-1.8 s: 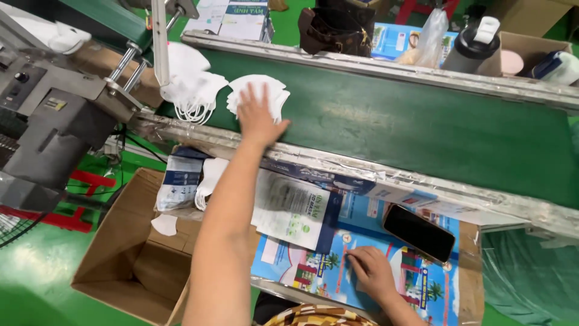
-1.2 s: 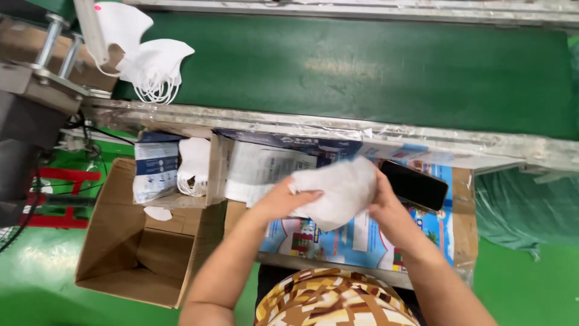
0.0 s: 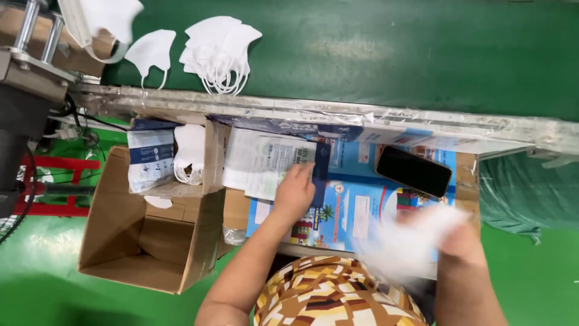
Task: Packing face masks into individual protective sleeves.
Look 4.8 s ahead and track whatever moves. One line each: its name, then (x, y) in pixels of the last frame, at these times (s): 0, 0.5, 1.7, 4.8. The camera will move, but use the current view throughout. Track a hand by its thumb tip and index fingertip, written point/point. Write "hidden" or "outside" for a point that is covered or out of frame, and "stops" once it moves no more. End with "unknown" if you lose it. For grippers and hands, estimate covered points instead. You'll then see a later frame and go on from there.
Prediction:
stack of white face masks: (416, 240) (359, 195) (355, 198) hidden
white and navy mask sleeve: (285, 168) (285, 168) (344, 216) hidden
left hand: (310, 180)/(315, 158) (315, 172)/(312, 164) (339, 177)/(338, 176) (334, 160)/(333, 152)
right hand: (405, 216)/(396, 212) (370, 207)/(364, 189) (354, 211)/(349, 203) (359, 204)/(363, 202)

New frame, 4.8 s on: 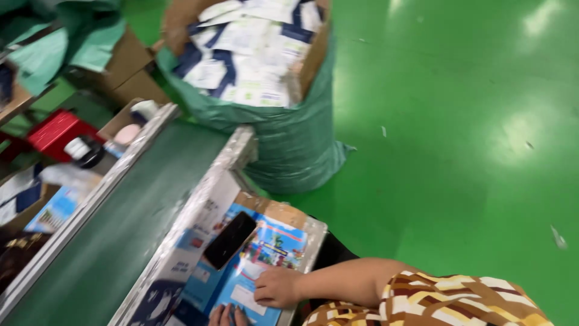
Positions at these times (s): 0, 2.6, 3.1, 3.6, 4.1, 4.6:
left hand: (233, 307)/(225, 306) (255, 320)/(245, 318) outside (118, 312)/(96, 303) outside/(204, 319) (253, 322)/(217, 304)

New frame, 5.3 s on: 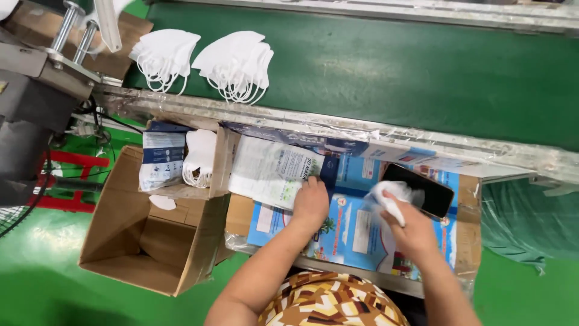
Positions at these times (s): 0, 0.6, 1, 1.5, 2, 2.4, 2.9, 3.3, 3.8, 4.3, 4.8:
stack of white face masks: (389, 199) (366, 200) (353, 198) hidden hidden hidden hidden hidden hidden hidden hidden
stack of white face masks: (235, 63) (235, 63) (235, 63) (235, 63) (235, 63) (235, 63) (372, 193) (357, 202) (361, 218) (398, 202) (355, 213)
white and navy mask sleeve: (289, 175) (329, 174) (332, 202) (339, 216) (346, 224) hidden hidden hidden hidden hidden hidden
white and navy mask sleeve: hidden (295, 171) (295, 171) (295, 171) (295, 171) (295, 171) (295, 171) (295, 171) (295, 171) (297, 178) (331, 179)
left hand: (321, 192)/(318, 180) (337, 205)/(333, 198) (341, 190)/(338, 181) (347, 193)/(343, 192) (350, 204)/(347, 201) (353, 103)/(335, 62) (354, 196)/(361, 177) (340, 229)/(355, 184) (343, 230)/(364, 209) (331, 196)/(330, 179) (348, 206)/(340, 200)
right hand: (381, 215)/(383, 199) (354, 198)/(359, 193) (350, 217)/(348, 207) (347, 226)/(343, 219) (363, 214)/(363, 209) (560, 205)/(557, 186) (407, 206)/(404, 177) (353, 224)/(368, 195) (355, 226)/(354, 212) (392, 210)/(391, 197) (356, 216)/(360, 198)

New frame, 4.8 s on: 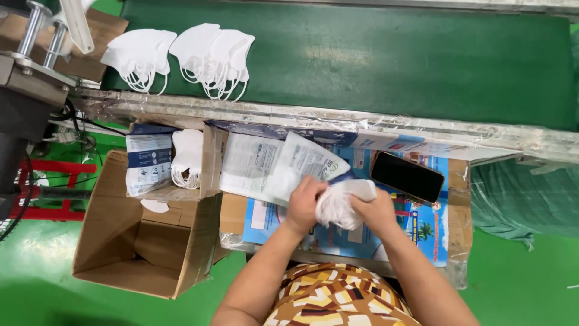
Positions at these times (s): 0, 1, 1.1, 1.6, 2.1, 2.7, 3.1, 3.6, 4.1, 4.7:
stack of white face masks: (214, 57) (214, 57) (214, 57) (214, 57) (214, 57) (349, 170) (345, 203) (357, 212) (385, 199) (357, 200)
white and navy mask sleeve: (308, 169) (332, 213) (335, 210) (338, 219) hidden hidden hidden hidden hidden hidden
white and navy mask sleeve: (253, 166) (253, 166) (253, 166) (253, 166) (253, 166) (253, 166) (253, 166) (253, 166) (298, 178) (320, 176)
left hand: (336, 195)/(328, 190) (344, 198)/(344, 198) (334, 187)/(336, 187) (342, 201)/(340, 196) (300, 107)/(290, 82) (325, 182)/(332, 160) (337, 225)/(344, 177) (345, 223)/(357, 192) (329, 196)/(329, 181) (333, 204)/(328, 202)
right hand: (346, 204)/(348, 187) (350, 223)/(341, 216) (348, 215)/(346, 213) (354, 207)/(354, 205) (559, 171)/(555, 157) (393, 185)/(376, 164) (346, 235)/(359, 187) (353, 218)/(351, 207) (397, 204)/(394, 202) (355, 200)/(360, 190)

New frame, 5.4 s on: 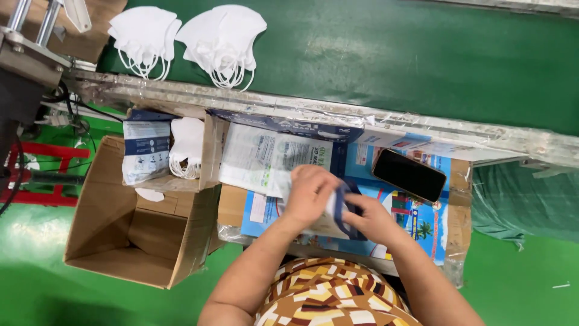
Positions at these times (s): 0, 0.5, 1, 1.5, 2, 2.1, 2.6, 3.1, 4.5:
stack of white face masks: (223, 42) (223, 42) (223, 42) (273, 52) (346, 197) (350, 197) (350, 194) (344, 195) (345, 194)
white and navy mask sleeve: (326, 210) (329, 217) (485, 131) hidden hidden hidden hidden hidden hidden
white and navy mask sleeve: (289, 161) (289, 161) (289, 161) (289, 161) (289, 161) (289, 161) (289, 161) (289, 161) (275, 168)
left hand: (342, 197)/(343, 196) (337, 201)/(336, 195) (298, 123)/(298, 120) (261, 75)/(257, 66) (326, 200)/(334, 195) (324, 197)/(333, 193) (343, 212)/(330, 149) (325, 193)/(341, 157) (316, 176)/(316, 157)
right hand: (343, 218)/(345, 217) (347, 214)/(354, 182) (471, 174)/(471, 181) (425, 185)/(419, 175) (385, 194)/(372, 165) (406, 185)/(368, 167) (360, 204)/(361, 184) (344, 199)/(350, 175) (357, 201)/(355, 181)

